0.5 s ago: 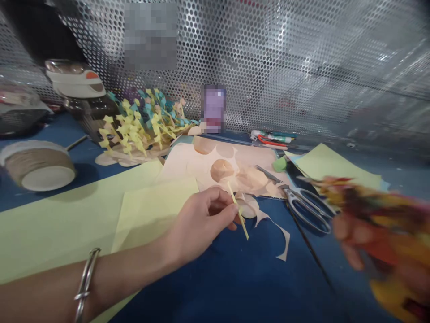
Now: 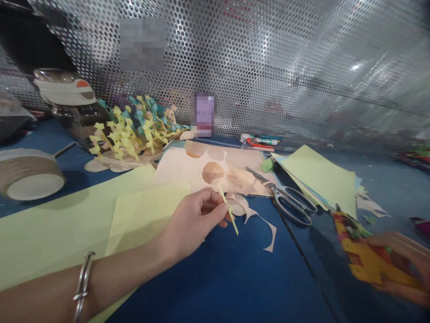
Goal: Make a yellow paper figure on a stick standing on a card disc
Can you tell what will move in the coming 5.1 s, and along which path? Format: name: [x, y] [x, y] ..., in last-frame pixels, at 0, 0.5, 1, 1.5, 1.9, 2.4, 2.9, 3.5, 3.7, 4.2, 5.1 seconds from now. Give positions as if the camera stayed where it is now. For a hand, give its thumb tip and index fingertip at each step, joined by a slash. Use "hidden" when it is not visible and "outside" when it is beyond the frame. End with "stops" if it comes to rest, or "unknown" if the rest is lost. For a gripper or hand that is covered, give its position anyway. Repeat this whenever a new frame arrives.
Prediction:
thin yellow paper stick: [228, 210] [228, 209] [231, 209] [232, 211] [232, 211] [232, 212] [231, 213] [233, 216] [232, 218] stops
left hand: [230, 204]/[225, 212] [229, 203]/[225, 211] [232, 210]/[232, 219] [233, 212]/[232, 220] [233, 212]/[234, 219] [233, 211]/[229, 222] stops

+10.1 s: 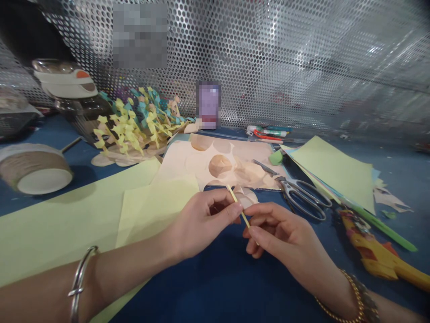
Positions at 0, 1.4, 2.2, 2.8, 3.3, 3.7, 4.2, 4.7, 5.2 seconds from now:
thin yellow paper stick: [243, 214] [226, 171] [219, 167] [217, 168] [216, 167] [217, 167] [223, 175] [225, 177] [249, 205]
beige card disc: [248, 198] [248, 198] [248, 198] [248, 198] [248, 198] [248, 196] [240, 216] [239, 217] [240, 223]
left hand: [245, 205]/[240, 222] [224, 176]/[225, 180] [220, 174]/[219, 176] [219, 172]/[216, 175] [218, 169]/[214, 173] [221, 171]/[217, 176] [227, 177]/[221, 182] [227, 181]/[226, 184] [235, 202]/[237, 195]
right hand: [248, 231]/[244, 217] [277, 196]/[272, 183] [264, 222]/[252, 215] [265, 214]/[255, 210] [265, 202]/[258, 191] [264, 207]/[254, 190] [257, 224]/[243, 211] [259, 220]/[248, 215] [283, 216]/[271, 212]

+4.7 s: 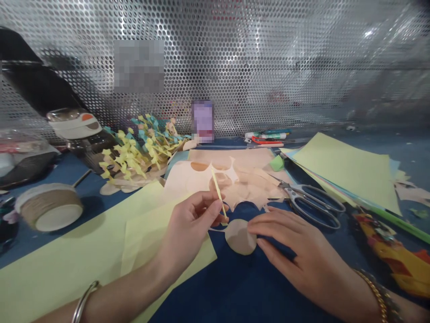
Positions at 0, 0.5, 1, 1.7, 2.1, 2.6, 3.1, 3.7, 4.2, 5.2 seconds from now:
thin yellow paper stick: [220, 197] [247, 224] [242, 229] stops
small yellow paper square: [152, 240] [152, 240] [152, 240] [165, 254] [189, 232] [225, 197] [232, 192] [234, 193] [237, 191] [230, 204]
left hand: [224, 200]/[224, 202] [234, 221]/[237, 212] [142, 206]/[142, 205] [152, 235]/[151, 214] unknown
right hand: [262, 239]/[248, 235] [283, 236]/[268, 234] [270, 257]/[257, 254] [270, 259]/[254, 263] [272, 259]/[256, 260] [267, 242]/[259, 224] [265, 238]/[259, 226] [265, 238]/[265, 239] [265, 233]/[268, 239] [251, 245]/[255, 207]

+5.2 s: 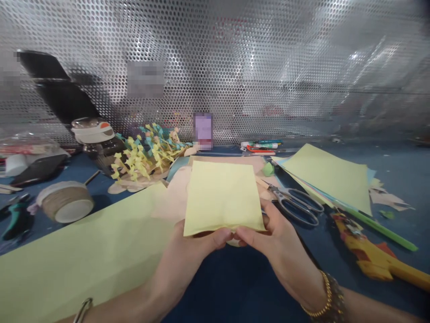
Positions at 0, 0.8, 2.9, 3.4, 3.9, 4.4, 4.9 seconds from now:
small yellow paper square: [223, 196] [231, 190] [206, 219] [206, 220] [218, 222] stops
left hand: [232, 226]/[229, 217] [219, 216]/[208, 191] unknown
right hand: [238, 228]/[244, 202] [243, 227]/[248, 199] [247, 239]/[242, 238] [247, 237]/[240, 236] [247, 255]/[248, 260] [242, 247]/[245, 258] [246, 245]/[252, 254]

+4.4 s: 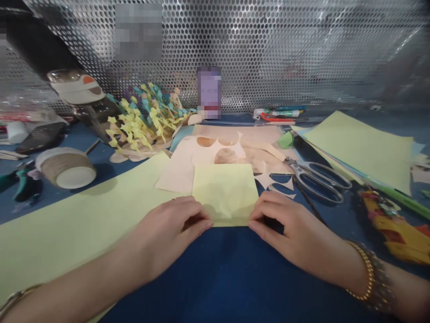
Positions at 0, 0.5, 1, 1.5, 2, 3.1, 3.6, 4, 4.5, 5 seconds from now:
small yellow paper square: [225, 193] [224, 193] [224, 193] [224, 193] [224, 192] [223, 192] [223, 193] [223, 194] [226, 202] [231, 193]
left hand: [209, 219]/[207, 232] [202, 217]/[204, 219] [195, 220]/[223, 218] [210, 251]/[225, 233] [209, 251]/[221, 235] unknown
right hand: [253, 221]/[255, 232] [256, 219]/[264, 229] [255, 220]/[264, 228] [249, 244]/[233, 235] [241, 248]/[230, 229] [242, 243]/[235, 231] [267, 234]/[254, 235] [272, 233]/[264, 239] [269, 239]/[274, 255] [266, 228]/[268, 238]

